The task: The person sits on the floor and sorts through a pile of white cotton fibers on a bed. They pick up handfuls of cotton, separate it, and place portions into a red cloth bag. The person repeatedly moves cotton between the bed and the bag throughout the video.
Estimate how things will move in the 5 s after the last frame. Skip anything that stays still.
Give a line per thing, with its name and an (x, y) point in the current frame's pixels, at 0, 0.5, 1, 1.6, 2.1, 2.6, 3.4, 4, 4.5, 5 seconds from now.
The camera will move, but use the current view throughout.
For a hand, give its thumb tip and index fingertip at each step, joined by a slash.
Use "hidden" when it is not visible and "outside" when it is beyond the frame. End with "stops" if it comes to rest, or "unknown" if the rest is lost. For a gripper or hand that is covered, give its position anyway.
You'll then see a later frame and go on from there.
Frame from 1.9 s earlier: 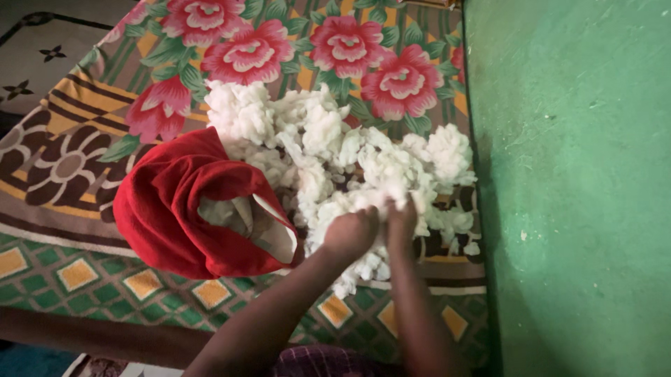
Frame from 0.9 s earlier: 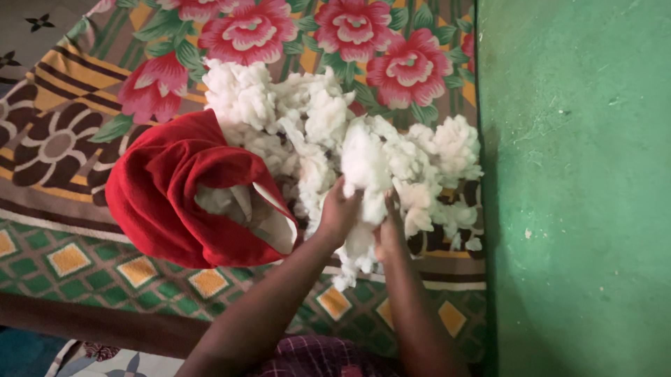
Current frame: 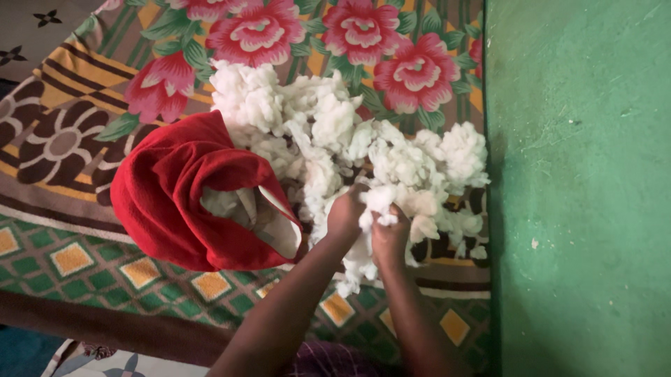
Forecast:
fluffy white cotton clump: (379, 204) (347, 209) (357, 199) (365, 196) (372, 196) (379, 195) (338, 208) (360, 195) (377, 152) (373, 167)
left hand: (362, 206)/(365, 189) (308, 171)/(296, 161) (357, 192)/(340, 176) (349, 184)/(333, 176) (363, 202)/(354, 179) (385, 207)/(355, 172) (302, 161)/(298, 163) (368, 202)/(342, 184) (370, 159)/(351, 137) (357, 178)/(350, 159)
right hand: (373, 214)/(376, 205) (363, 226)/(381, 214) (351, 232)/(366, 210) (392, 204)/(401, 188) (394, 200)/(403, 193) (383, 205)/(385, 191) (361, 226)/(363, 206) (367, 220)/(371, 204) (390, 163)/(402, 152) (369, 187)/(375, 172)

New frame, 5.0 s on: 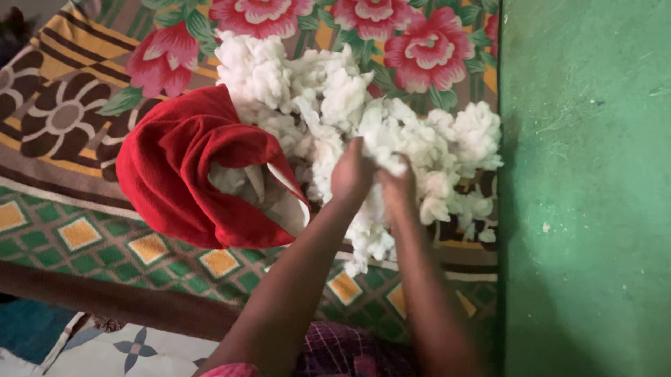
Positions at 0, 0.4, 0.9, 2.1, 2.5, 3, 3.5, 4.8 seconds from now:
fluffy white cotton clump: (382, 149) (343, 175) (367, 161) (335, 183) (407, 190) (388, 153) (369, 169) (384, 140)
left hand: (365, 160)/(358, 140) (307, 145)/(299, 139) (374, 165)/(363, 155) (303, 129)/(300, 143) (266, 126)/(274, 137) (380, 155)/(382, 155) (354, 139)/(345, 157) (394, 160)/(385, 138)
right hand: (378, 169)/(384, 153) (367, 198)/(370, 181) (402, 173)/(385, 162) (353, 206)/(354, 199) (430, 195)/(435, 183) (382, 173)/(391, 158) (365, 190)/(370, 174) (370, 180)/(378, 157)

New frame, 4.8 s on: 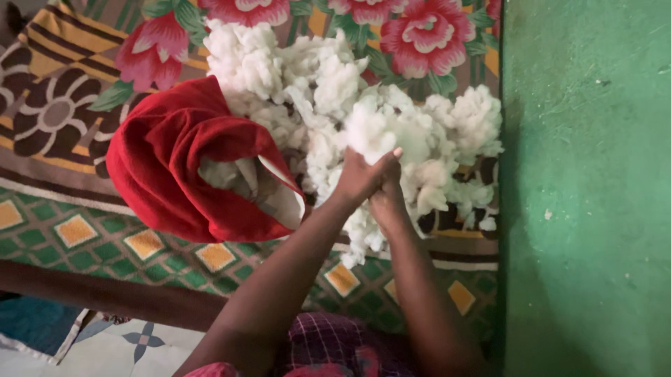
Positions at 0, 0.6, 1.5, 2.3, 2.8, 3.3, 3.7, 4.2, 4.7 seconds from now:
red cloth bag: (192, 161) (192, 161) (192, 161) (160, 131) (168, 131) (160, 135) (138, 136) (170, 151) (170, 151)
fluffy white cotton clump: (377, 134) (375, 156) (253, 180) (192, 135) (202, 155) (214, 141) (214, 135) (213, 164) (213, 164)
white cotton clump: hidden hidden hidden hidden hidden hidden hidden (329, 155) (290, 149)
left hand: (389, 154)/(378, 131) (369, 156)/(365, 148) (259, 193)/(245, 170) (201, 160)/(198, 156) (201, 185)/(201, 184) (209, 164)/(210, 158) (224, 166)/(221, 153) (347, 203)/(340, 154) (300, 191)/(300, 161)
right hand: (365, 176)/(372, 151) (410, 175)/(385, 171) (266, 196)/(271, 178) (218, 177)/(214, 153) (197, 175)/(198, 135) (222, 162)/(222, 140) (235, 159)/(245, 142) (358, 173)/(373, 160) (327, 185)/(324, 168)

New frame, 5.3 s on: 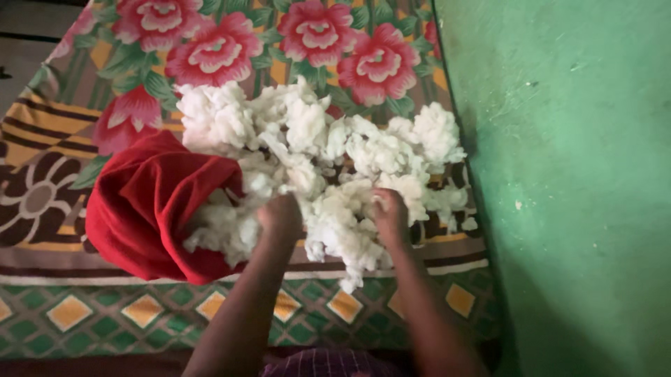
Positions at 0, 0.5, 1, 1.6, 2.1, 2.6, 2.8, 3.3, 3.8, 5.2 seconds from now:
wispy white cotton clump: (362, 204) (385, 206) (394, 208) (375, 206) (385, 240) (382, 216) (370, 202) (357, 205) (362, 212) (370, 212)
left hand: (294, 208)/(290, 201) (377, 225)/(371, 198) (389, 205)/(378, 209) (365, 181)/(357, 186) (292, 157)/(278, 154) (384, 180)/(373, 185) (357, 166)/(353, 170) (313, 163)/(308, 169) (345, 174)/(342, 182) (319, 164)/(305, 163)
right hand: (376, 203)/(376, 191) (407, 218)/(406, 205) (402, 210)/(401, 207) (381, 216)/(385, 206) (391, 240)/(392, 223) (382, 203)/(385, 190) (373, 205)/(372, 204) (383, 213)/(384, 198) (376, 220)/(378, 226) (404, 220)/(404, 218)

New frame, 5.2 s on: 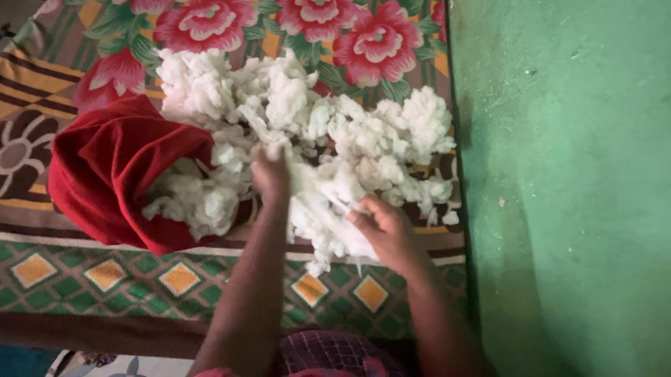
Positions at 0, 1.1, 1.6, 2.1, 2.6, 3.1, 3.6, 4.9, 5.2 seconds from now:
wispy white cotton clump: (330, 204) (339, 199) (354, 194) (344, 174) (335, 188) (350, 155) (347, 148) (339, 139) (308, 166)
left hand: (288, 151)/(277, 150) (341, 175)/(320, 170) (261, 137)/(248, 140) (348, 165)/(334, 158) (323, 145)/(314, 153) (319, 130)/(309, 133) (346, 156)/(335, 149) (341, 140)/(328, 139) (302, 127)/(296, 146)
right hand: (353, 214)/(355, 212) (329, 222)/(332, 217) (359, 217)/(361, 205) (348, 198)/(354, 191) (335, 208)/(348, 216) (355, 168)/(367, 156) (353, 156)/(353, 154) (349, 147)/(351, 157) (313, 168)/(317, 182)

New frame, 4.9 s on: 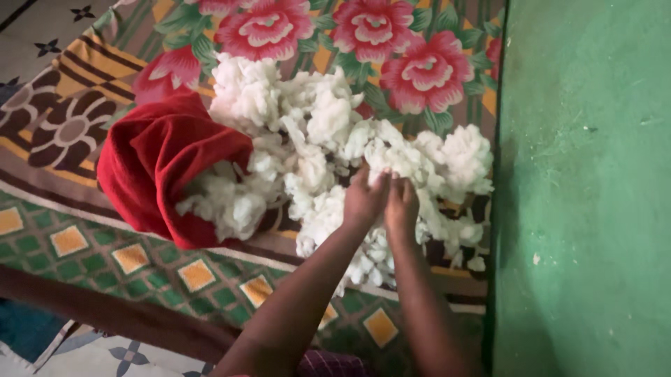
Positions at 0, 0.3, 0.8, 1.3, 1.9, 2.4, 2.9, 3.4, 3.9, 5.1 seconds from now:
red cloth bag: (170, 168) (170, 168) (170, 168) (170, 168) (170, 168) (170, 168) (170, 168) (170, 168) (170, 168) (153, 167)
wispy white cotton clump: (382, 168) (346, 189) (352, 201) (380, 190) (351, 178) (364, 172) (325, 191) (336, 179) (277, 173) (215, 187)
left hand: (385, 171)/(370, 166) (347, 149)/(337, 166) (317, 144)/(318, 164) (379, 192)/(368, 182) (331, 163)/(325, 153) (356, 170)/(359, 182) (318, 147)/(316, 158) (330, 169)/(328, 167) (270, 183)/(259, 167) (211, 202)/(204, 180)
right hand: (391, 177)/(389, 186) (352, 193)/(352, 206) (378, 197)/(373, 204) (387, 199)/(385, 194) (361, 177)/(373, 169) (360, 180)/(374, 177) (320, 193)/(325, 200) (326, 193)/(335, 190) (268, 202)/(274, 190) (220, 218)/(214, 198)

